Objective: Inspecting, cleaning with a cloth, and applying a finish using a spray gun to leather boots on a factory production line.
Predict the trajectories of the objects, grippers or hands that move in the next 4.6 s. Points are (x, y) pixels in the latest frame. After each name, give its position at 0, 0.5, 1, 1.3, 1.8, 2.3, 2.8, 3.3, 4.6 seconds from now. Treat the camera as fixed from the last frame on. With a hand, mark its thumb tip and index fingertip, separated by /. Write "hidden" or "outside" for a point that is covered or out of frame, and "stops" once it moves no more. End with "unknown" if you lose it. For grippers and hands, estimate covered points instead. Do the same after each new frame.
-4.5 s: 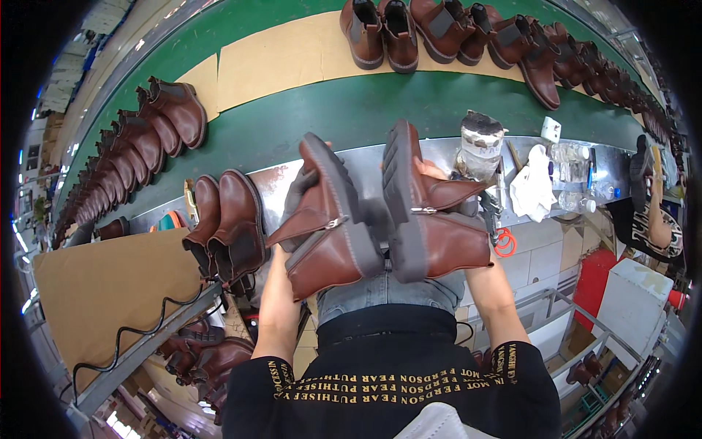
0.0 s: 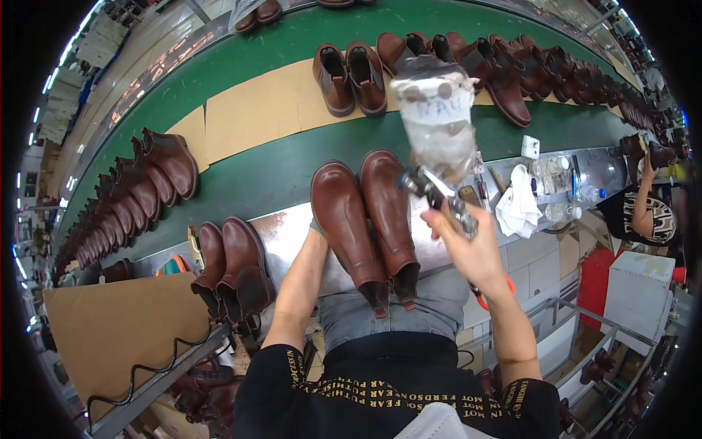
brown leather ankle boot: hidden hidden hidden (338, 220) (335, 226) (324, 189) (323, 205) (296, 229) (376, 217)
brown leather ankle boot: hidden hidden hidden (379, 209) (376, 213) (365, 174) (366, 186) (334, 248) (331, 221)
spray gun with wrapped cup: (437, 154) (404, 155) (453, 182) stops
right hand: (432, 220)/(441, 232) (402, 227)/(406, 225) (438, 216)/(451, 226) (445, 226)/(468, 216) (404, 219)/(395, 208) (403, 194)/(385, 190) (407, 194)/(405, 187) (326, 231)/(326, 220) (471, 220)/(476, 207)

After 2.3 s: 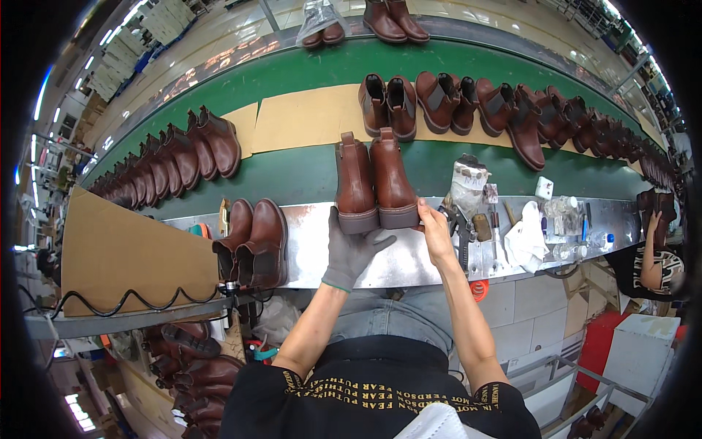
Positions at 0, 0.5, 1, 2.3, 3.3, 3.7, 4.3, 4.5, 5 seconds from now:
brown leather ankle boot: (355, 184) (352, 192) (324, 210) (395, 218) (382, 227) stops
brown leather ankle boot: (393, 181) (391, 188) (352, 241) (355, 223) (368, 314) (372, 322) (370, 315) (371, 314) (340, 239)
small brown sponge block: (482, 227) (482, 227) (482, 227) (482, 227) (360, 293) (346, 291) (398, 264) (379, 275) (489, 229)
left hand: (337, 207)/(370, 199) (336, 211)/(373, 190) (336, 211)/(348, 202) (343, 220)/(355, 211) (372, 256)/(368, 261) (376, 258)/(368, 265) (376, 255)/(368, 263) (375, 257)/(368, 263) (345, 218)/(339, 209)
right hand: (422, 201)/(408, 199) (425, 199)/(425, 196) (350, 216)/(352, 207) (481, 242)/(487, 230) (380, 292)/(369, 283) (381, 285)/(365, 282) (409, 271)/(397, 266) (404, 274)/(392, 271) (481, 233)/(496, 216)

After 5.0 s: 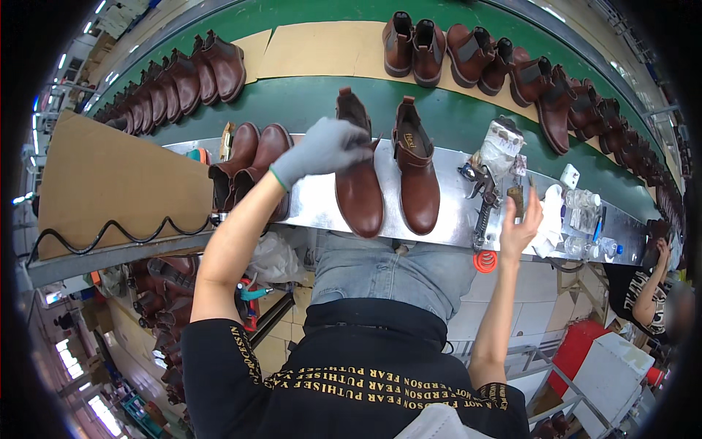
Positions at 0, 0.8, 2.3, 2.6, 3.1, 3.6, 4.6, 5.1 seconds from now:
brown leather ankle boot: (417, 170) (441, 164) (431, 145) (429, 191) (331, 57) (277, 43) stops
brown leather ankle boot: (358, 176) (389, 161) (382, 148) (361, 139) (293, 68) (247, 53) stops
brown leather ankle boot: (398, 44) (398, 44) (398, 44) (398, 44) (398, 44) (398, 44) (398, 44) (418, 192)
brown leather ankle boot: (428, 52) (428, 52) (428, 52) (428, 52) (428, 52) (428, 52) (428, 52) (442, 165)
spray gun with wrapped cup: (493, 170) (493, 170) (511, 140) (421, 147) (519, 175) (498, 187) (510, 166) (510, 166)
left hand: (367, 153)/(362, 142) (398, 168)/(400, 153) (348, 151)/(357, 139) (339, 152)/(347, 140) (273, 87)/(280, 76) (215, 46)/(212, 44) (351, 168)/(355, 158) (355, 129)/(390, 150)
right hand: (506, 202)/(524, 190) (421, 184)/(435, 170) (459, 206)/(479, 177) (411, 225)/(420, 190) (498, 215)/(494, 208) (479, 231)/(479, 235) (461, 208)/(445, 199) (457, 195)/(435, 200)

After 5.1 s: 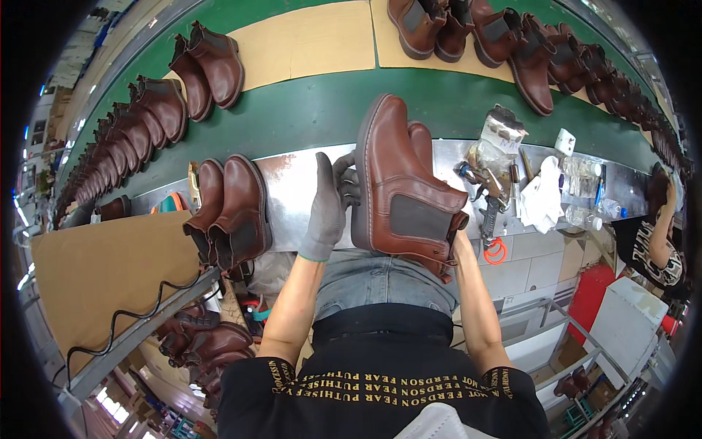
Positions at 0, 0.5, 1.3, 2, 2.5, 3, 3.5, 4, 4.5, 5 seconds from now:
brown leather ankle boot: (404, 187) (341, 170) (349, 207) (346, 209) (356, 191) (349, 197) (327, 216) (376, 188) (349, 198) hidden
brown leather ankle boot: (424, 154) (386, 206) (436, 204) (433, 206) (401, 193) (414, 194) (468, 210) (419, 185) (406, 191) hidden
left hand: (318, 153)/(363, 162) (337, 173)/(378, 171) (331, 202)/(353, 193) (339, 211)/(349, 201) (366, 150)/(331, 130) (359, 154)/(328, 128) (339, 145)/(370, 131) (372, 152)/(347, 124) (334, 138)/(359, 137) unknown
right hand: (444, 187)/(422, 194) (451, 183)/(428, 179) (440, 201)/(423, 193) (432, 206)/(426, 190) (402, 156)/(423, 138) (404, 161)/(423, 134) (467, 156)/(428, 147) (408, 158)/(445, 113) (402, 165)/(430, 130) (475, 205)/(481, 203)

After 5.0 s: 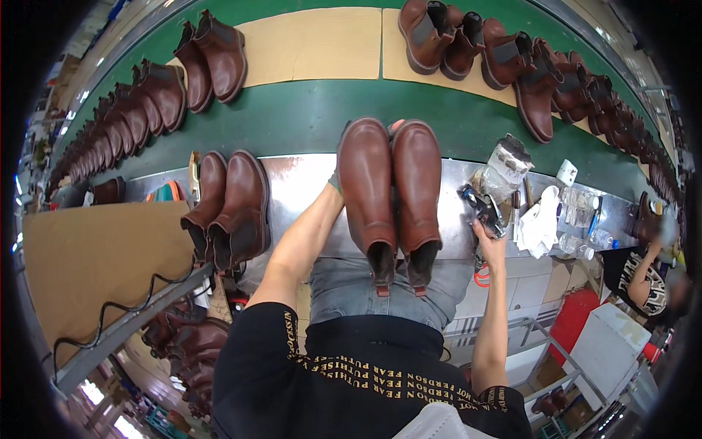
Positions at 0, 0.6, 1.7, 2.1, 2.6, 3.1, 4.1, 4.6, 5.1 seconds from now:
brown leather ankle boot: hidden hidden hidden hidden hidden hidden (358, 194) (373, 153) (376, 165)
brown leather ankle boot: hidden hidden hidden hidden hidden hidden (408, 192) (423, 160) (427, 169)
spray gun with wrapped cup: (496, 187) (478, 153) (464, 143) (481, 155) (530, 190) (498, 173) (485, 172) stops
right hand: (472, 226)/(477, 224) (454, 261)/(461, 232) (437, 233)/(439, 221) (442, 237)/(444, 237) (478, 256)/(484, 241) (469, 247)/(471, 241) (455, 227)/(470, 217) (453, 195)/(438, 180) (479, 211)/(493, 208)

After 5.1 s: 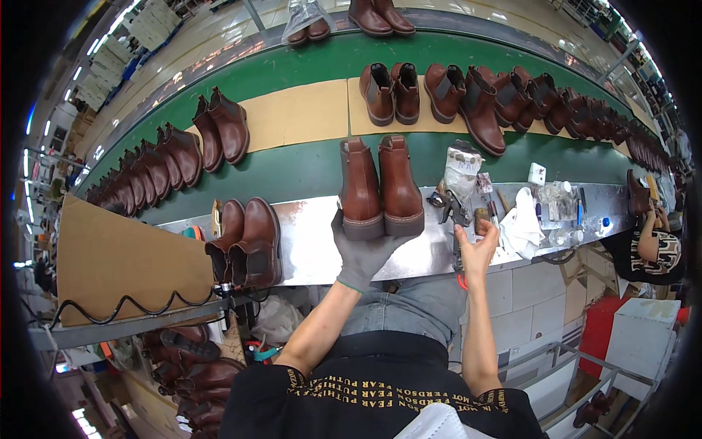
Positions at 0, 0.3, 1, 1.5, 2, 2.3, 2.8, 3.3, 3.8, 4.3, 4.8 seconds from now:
brown leather ankle boot: (361, 189) (365, 184) (365, 197) (370, 179) (359, 176) (346, 178) (340, 208) (385, 172) (389, 206) (378, 187) (340, 122)
brown leather ankle boot: (400, 187) (404, 182) (407, 181) (409, 181) (398, 177) (389, 176) (375, 228) (339, 230) (346, 212) (335, 201) (320, 189)
spray gun with wrapped cup: (458, 189) (466, 191) (432, 214) (471, 184) (487, 213) (481, 182) (463, 188) (463, 188) (461, 207) (467, 211) (381, 195)
left hand: (345, 203)/(383, 183) (352, 201)/(390, 179) (354, 199)/(388, 179) (353, 193)/(395, 174) (344, 192)/(381, 175) (330, 196)/(366, 175) (334, 232)/(341, 211) (359, 236)/(373, 225) (363, 242)/(373, 231) (347, 216)/(354, 207) (333, 204)/(340, 197)
right hand: (459, 222)/(473, 219) (453, 220)/(453, 222) (440, 300)/(451, 255) (449, 272)/(469, 232) (456, 293)/(472, 255) (449, 256)/(467, 221) (441, 230)/(453, 209) (373, 193)/(391, 195) (457, 255)/(462, 247) (451, 248)/(455, 247) (389, 267)/(391, 239)

